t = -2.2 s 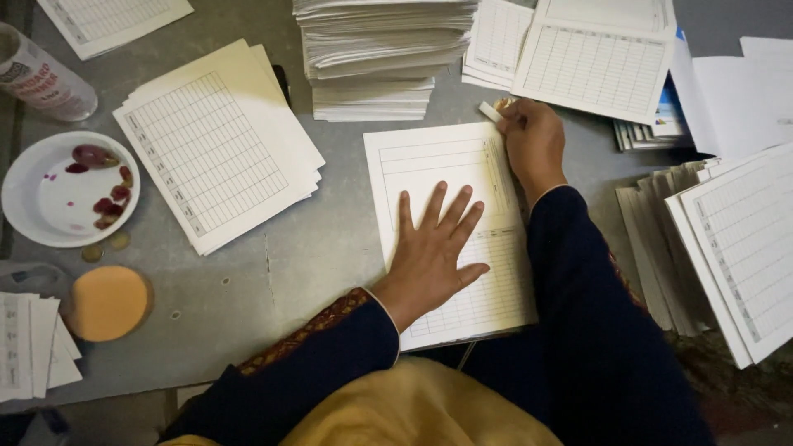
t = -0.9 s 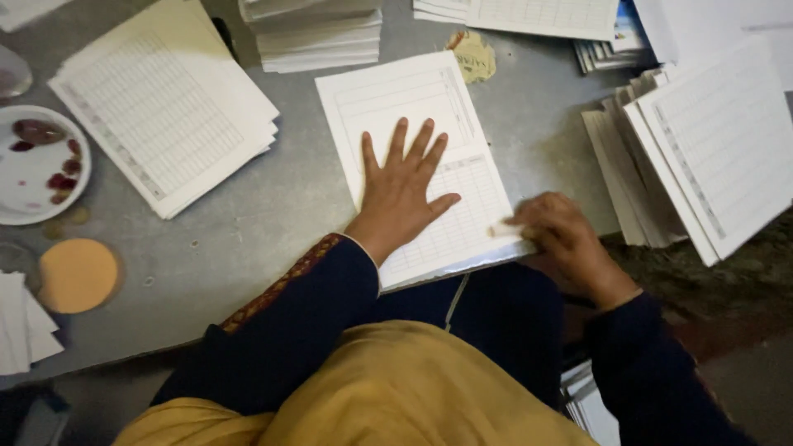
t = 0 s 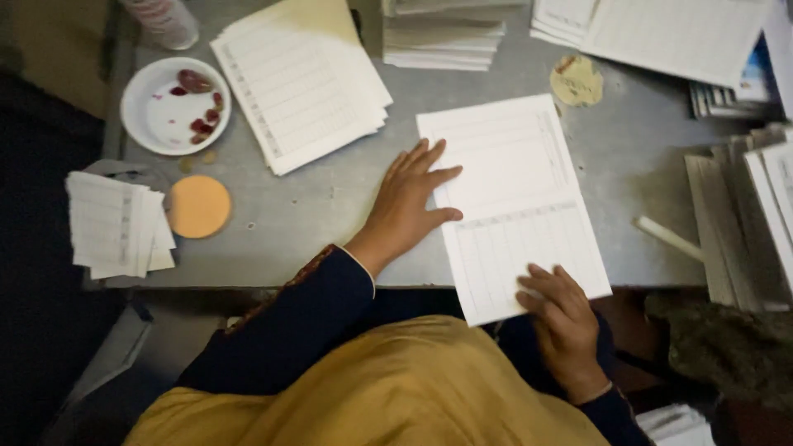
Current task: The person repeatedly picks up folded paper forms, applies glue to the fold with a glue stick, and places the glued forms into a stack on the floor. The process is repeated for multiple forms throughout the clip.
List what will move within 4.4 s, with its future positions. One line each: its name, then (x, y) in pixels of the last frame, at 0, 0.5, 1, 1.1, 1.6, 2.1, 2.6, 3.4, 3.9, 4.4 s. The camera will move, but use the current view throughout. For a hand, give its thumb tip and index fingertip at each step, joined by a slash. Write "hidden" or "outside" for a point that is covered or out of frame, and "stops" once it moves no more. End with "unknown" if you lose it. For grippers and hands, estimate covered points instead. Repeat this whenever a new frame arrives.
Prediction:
folded printed paper form: (512, 208) (516, 219) (511, 177) (504, 175) (501, 173) (501, 170) (503, 172) (497, 175) (498, 177) (507, 161)
left hand: (462, 217)/(463, 169) (458, 233)/(463, 186) (452, 235)/(453, 180) (451, 228)/(441, 190) (442, 229)/(464, 173) (441, 226)/(461, 171) (440, 224)/(461, 171) (442, 223)/(463, 172) (502, 196)/(526, 186) (520, 191)/(534, 162)
right hand: (536, 306)/(520, 300) (550, 314)/(539, 312) (491, 145)/(504, 142) (482, 147)/(487, 138) (476, 147)/(480, 138) (474, 147)/(478, 139) (478, 146)/(480, 140) (532, 182)/(524, 175) (551, 177)/(526, 176) (652, 233)/(658, 218)

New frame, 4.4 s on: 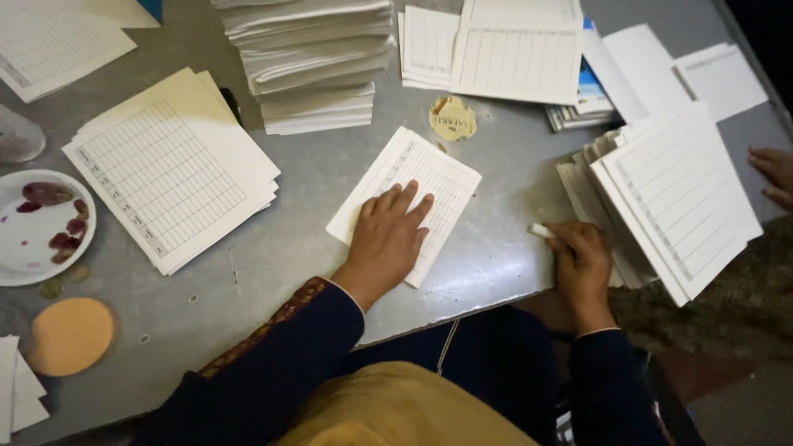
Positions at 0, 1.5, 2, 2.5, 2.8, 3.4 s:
white cylindrical stick: (551, 235) (468, 212) (495, 160) (533, 191) (549, 190) (591, 213)
folded printed paper form: (405, 204) (413, 199) (411, 202) (400, 274) (294, 192) hidden
left hand: (423, 230)/(430, 201) (449, 278)/(434, 198) (451, 285)/(435, 202) (417, 329)/(420, 297) (228, 251)/(213, 213) (193, 191)/(166, 170)
right hand: (547, 240)/(547, 227) (463, 219)/(462, 227) (491, 165)/(492, 162) (543, 190)/(550, 172) (555, 190)/(572, 172) (611, 354)/(632, 326)

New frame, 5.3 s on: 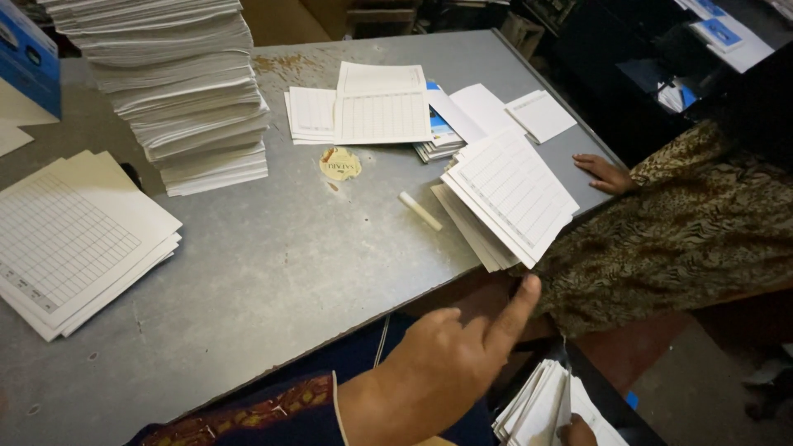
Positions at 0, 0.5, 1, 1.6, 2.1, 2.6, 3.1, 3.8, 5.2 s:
folded printed paper form: hidden hidden (598, 428) (598, 433) outside (578, 226) (320, 261) (325, 253) (358, 228)
left hand: (485, 330)/(536, 291) (455, 352)/(457, 271) (493, 332)/(540, 249) (538, 244)/(519, 262) (320, 327)/(309, 340) (309, 318)/(296, 338) (244, 357)/(230, 384) (256, 321)/(255, 326) (373, 275)/(363, 234)

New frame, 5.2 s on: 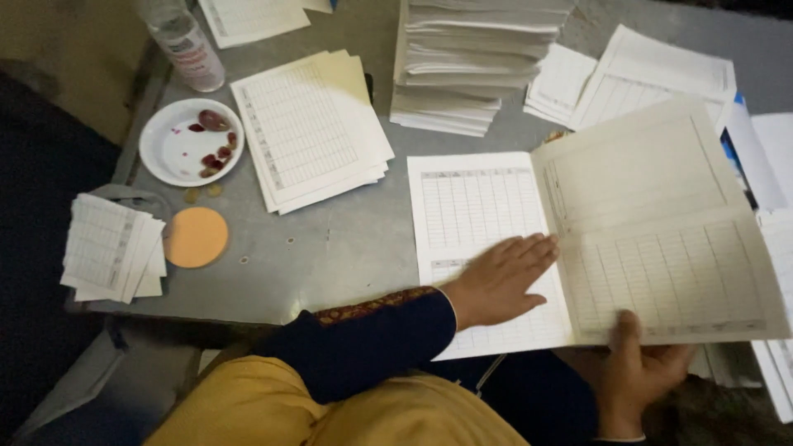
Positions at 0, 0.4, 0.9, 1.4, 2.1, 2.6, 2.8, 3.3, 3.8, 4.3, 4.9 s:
folded printed paper form: (558, 242) (561, 240) (572, 237) (554, 232) (472, 234) (470, 237) (462, 237) (465, 237) (467, 236) (464, 240) (465, 243)
left hand: (546, 299)/(557, 249) (560, 288)/(562, 222) (559, 223)/(547, 160) (451, 249)/(464, 242) (434, 246)/(410, 227) (433, 239)/(415, 239) (431, 259)/(408, 247) (428, 267)/(399, 266) (425, 269)/(402, 268) (418, 266)/(401, 268) (417, 266)/(402, 268)
right hand: (628, 311)/(683, 303) (603, 310)/(629, 298) (607, 311)/(632, 302) (603, 306)/(619, 291) (513, 313)/(496, 294) (508, 338)/(492, 312) (507, 335)/(490, 313) (506, 336)/(494, 311) (499, 345)/(487, 318) (421, 349)/(419, 346) (417, 346)/(417, 346)

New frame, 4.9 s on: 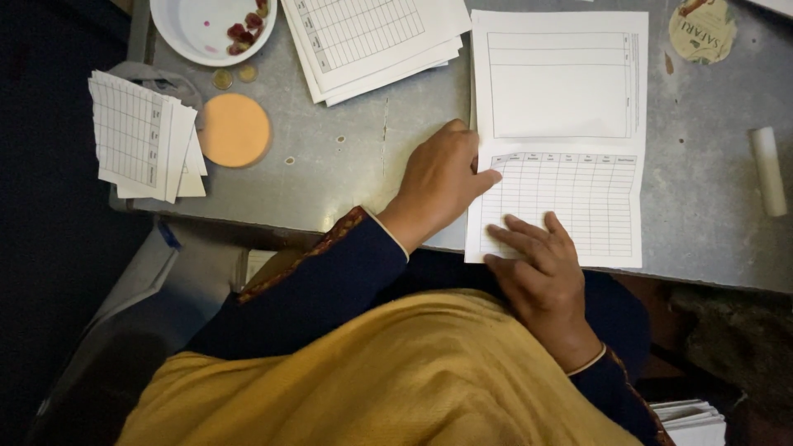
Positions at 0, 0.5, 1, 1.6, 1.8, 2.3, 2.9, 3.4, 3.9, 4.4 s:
white cylindrical stick: (768, 171) (768, 171) (768, 171) (768, 171) (768, 171) (637, 179) (652, 13) (639, 150) (687, 271) (753, 220)
folded printed paper form: (558, 145) (556, 145) (555, 147) (559, 150) (548, 151) (550, 149) (549, 147) (561, 137) (556, 135) (574, 159)
left hand: (489, 172)/(472, 174) (499, 175)/(494, 153) (525, 180)/(530, 123) (578, 152)/(587, 89) (581, 164)/(578, 92) (591, 163)/(583, 90) (589, 162)/(585, 85) (600, 151)/(594, 77) (601, 152)/(592, 78) (610, 163)/(592, 90)
right hand: (485, 262)/(485, 262) (486, 266)/(483, 261) (493, 268)/(488, 265) (492, 282)/(498, 263) (721, 192)/(751, 176) (643, 188)/(638, 173) (661, 17)/(661, 10) (650, 150)/(638, 139) (712, 265)/(682, 262) (570, 286)/(577, 257)

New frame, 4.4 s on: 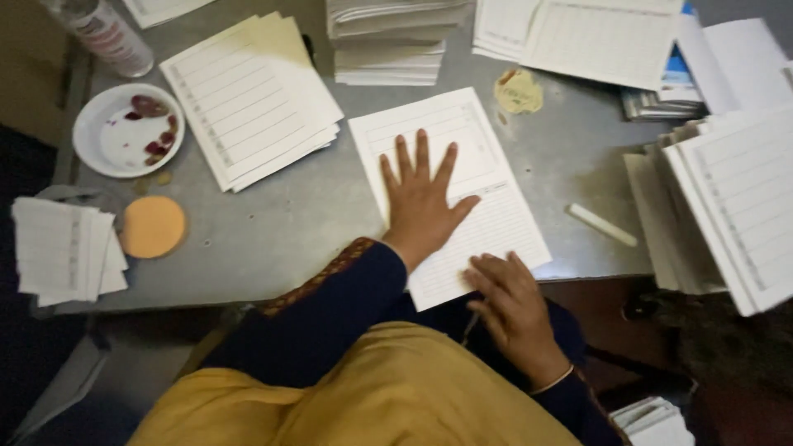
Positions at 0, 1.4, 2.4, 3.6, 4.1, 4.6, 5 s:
left hand: (480, 195)/(453, 143) (418, 200)/(406, 162) (414, 202)/(409, 163) (417, 200)/(416, 160) (419, 203)/(417, 163) (408, 203)/(413, 169) (399, 216)/(394, 168)
right hand: (471, 302)/(468, 275) (422, 143)/(387, 103) (367, 303)/(340, 263) (384, 301)/(356, 257) (420, 324)/(414, 243) (456, 295)/(441, 282) (462, 303)/(453, 300)

